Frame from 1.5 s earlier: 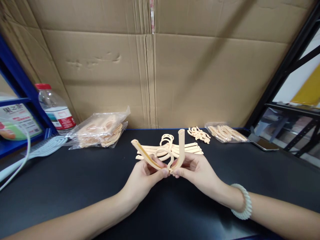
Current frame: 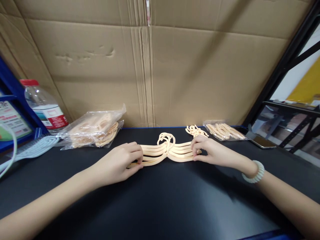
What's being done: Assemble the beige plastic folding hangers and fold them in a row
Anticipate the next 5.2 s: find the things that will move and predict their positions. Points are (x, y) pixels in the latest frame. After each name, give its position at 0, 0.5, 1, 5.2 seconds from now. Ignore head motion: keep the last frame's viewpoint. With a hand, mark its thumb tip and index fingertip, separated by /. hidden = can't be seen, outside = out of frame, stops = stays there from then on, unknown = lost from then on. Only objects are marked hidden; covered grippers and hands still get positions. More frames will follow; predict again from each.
beige plastic folding hanger: (167, 156) (169, 159) (165, 151) (162, 141)
beige plastic folding hanger: (167, 153) (167, 153) (166, 147) (162, 136)
beige plastic folding hanger: (167, 149) (167, 149) (166, 144) (163, 133)
beige plastic folding hanger: (167, 146) (167, 146) (166, 140) (163, 131)
left hand: (140, 162)/(139, 167) (143, 163)/(145, 164) (160, 165)/(154, 145) unknown
right hand: (193, 157)/(196, 159) (195, 152)/(195, 156) (171, 156)/(172, 141) (170, 142)/(167, 142)

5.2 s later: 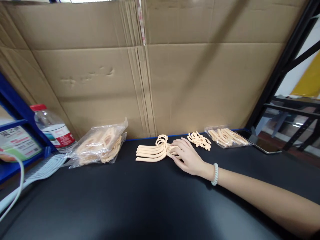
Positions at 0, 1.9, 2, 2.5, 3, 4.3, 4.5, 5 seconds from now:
small beige hooked hanger extension: hidden hidden hidden hidden hidden (206, 142) (202, 144) (201, 134)
right hand: (174, 155)/(171, 154) (170, 158)/(170, 144) (170, 157)/(169, 145) (174, 155)/(172, 143) (207, 137)/(202, 135) (208, 135)/(204, 132) (204, 143)/(201, 140) (202, 147)/(201, 143)

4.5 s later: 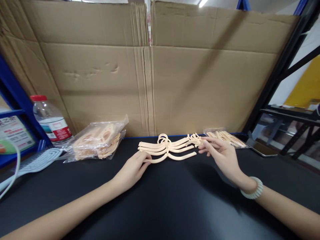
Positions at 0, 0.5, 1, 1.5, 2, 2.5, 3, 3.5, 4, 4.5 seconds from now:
beige plastic folding hanger: (167, 155) (166, 149) (165, 151) (164, 152) (164, 153) (164, 154) (164, 153) (164, 153) (165, 151) (163, 147)
small beige hooked hanger extension: (202, 143) (200, 133) (204, 143) (201, 145) (200, 146) (201, 146) (202, 146) (203, 148) (205, 147) (205, 146)
left hand: (149, 161)/(151, 164) (148, 160)/(153, 156) (148, 160)/(151, 159) (147, 161)/(150, 160) (148, 161)/(151, 160) (147, 161)/(151, 161) (147, 161)/(151, 161) (147, 162)/(152, 161) (148, 162)/(151, 163) (147, 162)/(152, 160)
right hand: (204, 142)/(200, 139) (201, 146)/(200, 143) (197, 151)/(196, 151) (196, 151)/(195, 155) (195, 153)/(196, 157) (195, 155)/(198, 157) (195, 155)/(199, 158) (194, 156)/(200, 158) (194, 156)/(199, 158) (196, 153)/(196, 151)

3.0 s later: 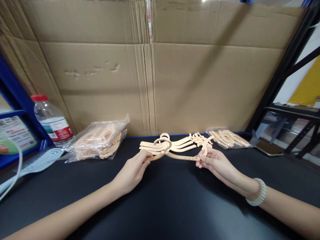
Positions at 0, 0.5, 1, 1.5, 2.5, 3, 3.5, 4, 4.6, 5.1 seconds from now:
beige plastic folding hanger: (166, 153) (166, 152) (166, 151) (165, 146) (162, 146) (159, 142) (165, 158) (167, 170) stops
small beige hooked hanger extension: (206, 145) (206, 147) (208, 146) (209, 145) (209, 150) (206, 147) (211, 162) (213, 167) stops
left hand: (149, 161)/(153, 161) (148, 162)/(154, 161) (149, 162)/(153, 162) (149, 162)/(154, 159) (147, 163)/(152, 158) (145, 158)/(147, 155) (147, 165)/(146, 171) (147, 174)/(147, 179) (142, 156)/(143, 155) (140, 156)/(143, 150)
right hand: (198, 155)/(202, 158) (197, 156)/(203, 158) (197, 155)/(202, 157) (199, 152)/(199, 151) (196, 155)/(200, 155) (209, 142)/(207, 143) (213, 160)/(212, 159) (216, 165)/(216, 165) (206, 148)/(208, 154) (205, 148)/(205, 154)

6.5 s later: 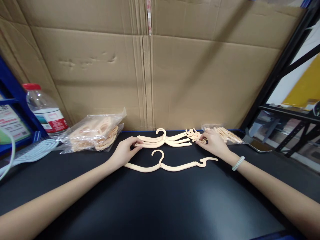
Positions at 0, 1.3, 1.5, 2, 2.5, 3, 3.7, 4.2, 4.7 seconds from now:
beige plastic folding hanger: (165, 141) (160, 135) (163, 140) (162, 140) (163, 140) (163, 140) (163, 141) (164, 138) (159, 133)
small beige hooked hanger extension: (202, 139) (206, 129) (208, 136) (205, 139) (201, 139) (201, 140) (201, 140) (206, 138) (206, 137)
right hand: (196, 140)/(201, 143) (200, 138)/(200, 139) (198, 141)/(199, 141) (196, 144)/(197, 145) (195, 144)/(197, 148) (194, 145)/(199, 149) (193, 145)/(198, 148) (195, 143)/(198, 146) (197, 142)/(195, 141)

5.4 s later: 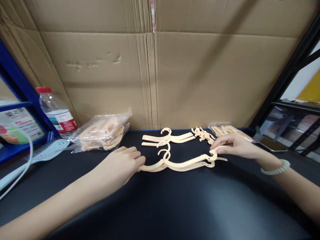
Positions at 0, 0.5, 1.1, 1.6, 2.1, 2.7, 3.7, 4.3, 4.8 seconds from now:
small beige hooked hanger extension: (214, 154) (212, 162) (212, 156) stops
left hand: (139, 163)/(136, 171) (138, 167)/(139, 174) (144, 162)/(148, 164) (141, 147)/(145, 146) (143, 149)/(147, 139) (142, 143)/(146, 139) (143, 146)/(147, 141) (141, 146)/(146, 143) (144, 149)/(148, 147)
right hand: (214, 152)/(212, 151) (214, 166)/(213, 165) (211, 157)/(213, 157) (210, 144)/(208, 146) (205, 147)/(198, 145) (210, 136)/(205, 134) (210, 138)/(204, 137) (214, 140)/(204, 141) (214, 141)/(203, 140)

